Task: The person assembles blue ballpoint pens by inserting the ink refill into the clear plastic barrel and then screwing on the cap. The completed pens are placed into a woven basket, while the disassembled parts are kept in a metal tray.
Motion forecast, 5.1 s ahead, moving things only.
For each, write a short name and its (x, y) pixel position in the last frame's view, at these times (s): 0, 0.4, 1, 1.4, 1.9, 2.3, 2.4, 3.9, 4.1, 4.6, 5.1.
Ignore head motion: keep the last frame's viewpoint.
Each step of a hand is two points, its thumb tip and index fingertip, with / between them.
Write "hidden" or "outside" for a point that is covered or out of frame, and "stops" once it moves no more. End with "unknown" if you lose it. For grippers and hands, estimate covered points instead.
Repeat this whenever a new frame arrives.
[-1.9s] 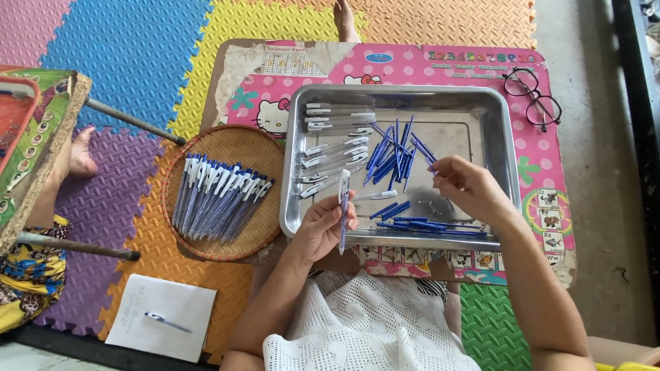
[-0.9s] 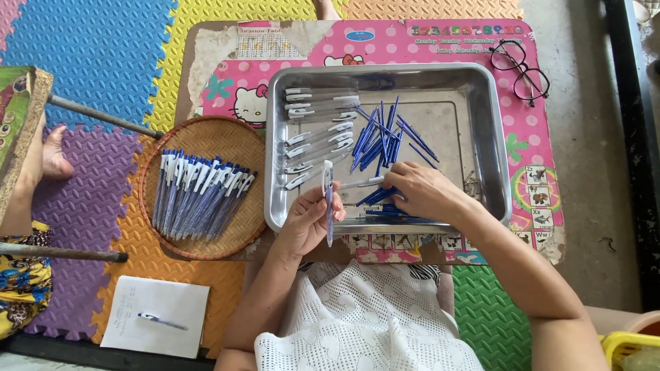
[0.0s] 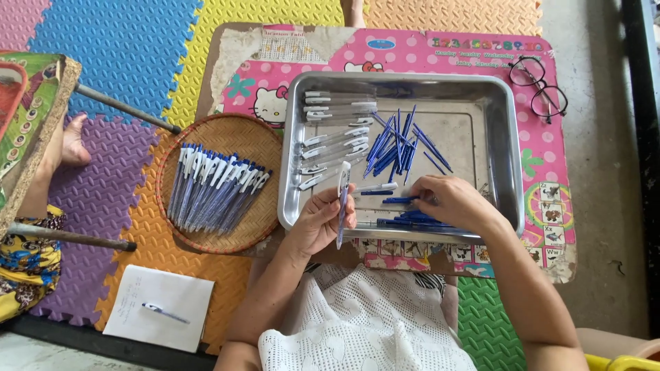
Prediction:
clear pen barrel with white clip: (342, 203) (375, 203) (395, 232) (413, 242) (421, 246) (425, 243) (422, 236) (426, 240) (435, 244) (431, 246) (424, 251)
blue pen cap: (410, 200) (418, 213) (476, 193) (477, 205) (469, 203) (471, 193) hidden hidden hidden (466, 197) (450, 207)
left hand: (340, 206)/(354, 187) (370, 210)/(385, 188) (387, 238)/(405, 220) (404, 254)/(422, 235) (412, 253)/(430, 234) (416, 246)/(433, 227) (416, 241)/(431, 221) (414, 260)/(439, 230) (421, 266)/(445, 237) (414, 261)/(445, 239) (407, 270)/(434, 238)
right hand: (417, 208)/(416, 200) (419, 223)/(413, 213) (518, 189)/(504, 182) (505, 193)/(490, 190) (477, 197)/(462, 203) (471, 189)/(457, 199) (462, 191)/(446, 200) (470, 210)/(451, 189) (476, 215)/(452, 198) (476, 196)/(456, 190) (462, 223)/(440, 206)

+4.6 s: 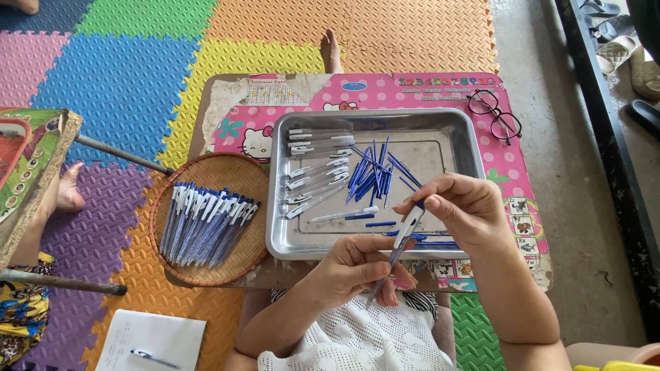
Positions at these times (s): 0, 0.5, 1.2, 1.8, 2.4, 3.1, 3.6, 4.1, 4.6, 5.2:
clear pen barrel with white clip: (397, 250) (389, 254) (381, 245) (389, 252) (168, 218) hidden hidden hidden hidden hidden
blue pen cap: (422, 204) (407, 213) (409, 228) (413, 236) hidden hidden hidden hidden hidden hidden
blue ink refill: hidden hidden hidden hidden hidden hidden hidden (374, 150) (406, 220) (490, 209)
left hand: (384, 267)/(413, 245) (379, 275)/(402, 245) (364, 256)/(374, 236) (368, 273)/(378, 250) (179, 224)/(172, 211) (280, 192)/(286, 188) (373, 189)/(365, 179) (366, 159)/(367, 162) (401, 220)/(403, 219) (344, 224)/(340, 219)
right hand: (426, 201)/(412, 199) (413, 223)/(395, 210) (399, 238)/(379, 219) (383, 259)/(377, 245) (435, 210)/(443, 187) (438, 214)/(446, 192) (439, 217)/(445, 194) (439, 219)/(439, 199) (415, 235)/(418, 213) (510, 213)/(502, 206)

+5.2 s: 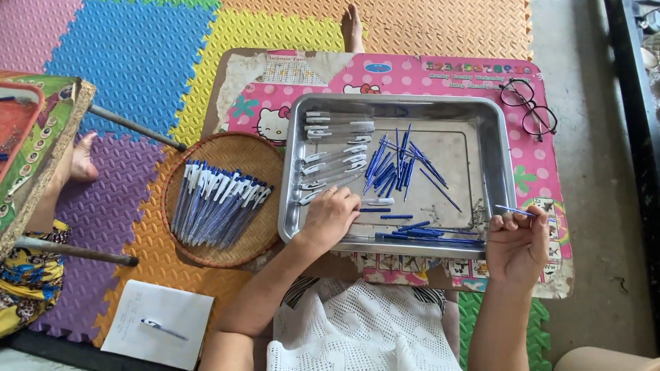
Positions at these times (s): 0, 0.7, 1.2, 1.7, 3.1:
blue ink refill: (521, 212) (484, 209) (504, 218) (501, 214) (467, 209)
left hand: (361, 216)/(357, 210) (368, 212)/(367, 205) (428, 211)/(423, 202) (443, 208)/(442, 202) (380, 205)/(383, 187)
right hand: (543, 218)/(535, 210) (504, 212)/(491, 203) (522, 227)/(512, 215) (523, 222)/(511, 211) (474, 217)/(470, 212)

